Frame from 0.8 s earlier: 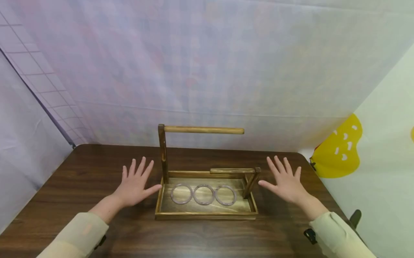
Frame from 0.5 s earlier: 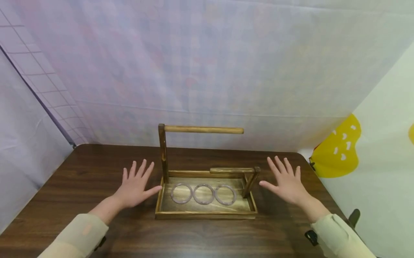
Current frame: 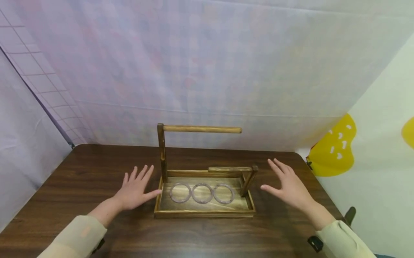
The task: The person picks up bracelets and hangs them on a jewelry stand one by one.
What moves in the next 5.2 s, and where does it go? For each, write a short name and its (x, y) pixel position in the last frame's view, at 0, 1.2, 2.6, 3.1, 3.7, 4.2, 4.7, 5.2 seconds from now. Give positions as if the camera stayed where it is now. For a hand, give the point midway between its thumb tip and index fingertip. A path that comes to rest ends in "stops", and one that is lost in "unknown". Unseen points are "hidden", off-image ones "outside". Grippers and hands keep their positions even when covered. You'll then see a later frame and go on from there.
left hand: (165, 176) (168, 189) (168, 196) stops
right hand: (269, 171) (249, 187) (225, 189) (223, 190) (225, 190) (226, 192) (228, 190) (228, 189)

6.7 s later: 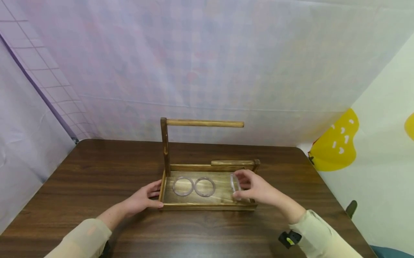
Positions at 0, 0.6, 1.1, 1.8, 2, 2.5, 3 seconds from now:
pale purple bangle: (235, 186) (239, 178) (243, 173) (247, 158) (250, 151) (253, 142) (252, 137)
right hand: (239, 182) (242, 176) (246, 169) (251, 154) (254, 148) (258, 139) (258, 133)

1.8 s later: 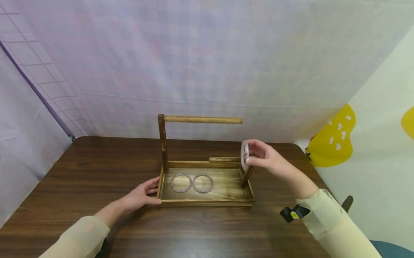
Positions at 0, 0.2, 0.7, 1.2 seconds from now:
pale purple bangle: (245, 155) (248, 147) (251, 139) (250, 133)
right hand: (249, 151) (252, 144) (257, 136) (256, 129)

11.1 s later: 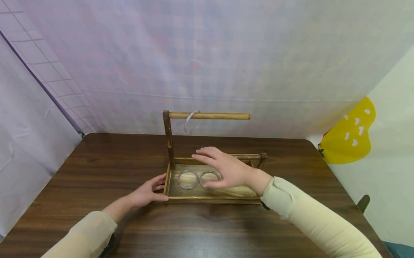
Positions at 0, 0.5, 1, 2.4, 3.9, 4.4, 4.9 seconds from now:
pale purple bangle: (210, 180) (210, 180) (210, 180) (210, 180) (207, 181) (205, 182) (200, 182)
right hand: (204, 169) (203, 176) (205, 178) (208, 178) (210, 179) (207, 179) (203, 179)

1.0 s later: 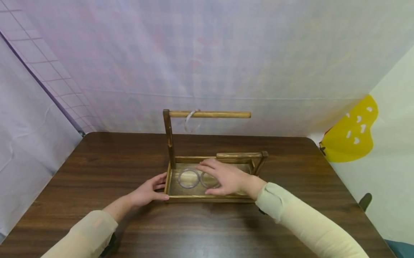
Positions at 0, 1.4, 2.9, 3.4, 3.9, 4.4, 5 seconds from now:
pale purple bangle: (210, 178) (210, 178) (208, 180) (205, 181) (201, 181) (197, 179) (194, 175)
right hand: (206, 177) (209, 177) (210, 178) (208, 178) (203, 178) (200, 178) (197, 175)

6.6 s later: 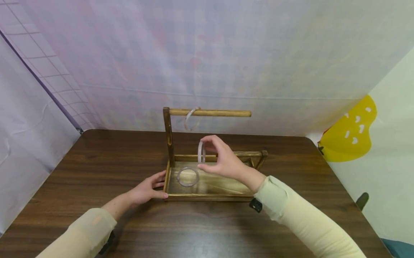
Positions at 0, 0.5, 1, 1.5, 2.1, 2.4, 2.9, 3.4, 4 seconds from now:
pale purple bangle: (201, 153) (208, 149) (216, 145) (225, 141) (239, 137) (243, 136) (251, 131) (254, 126) (254, 119)
right hand: (206, 153) (213, 148) (220, 143) (229, 140) (243, 134) (247, 134) (255, 129) (258, 122) (256, 116)

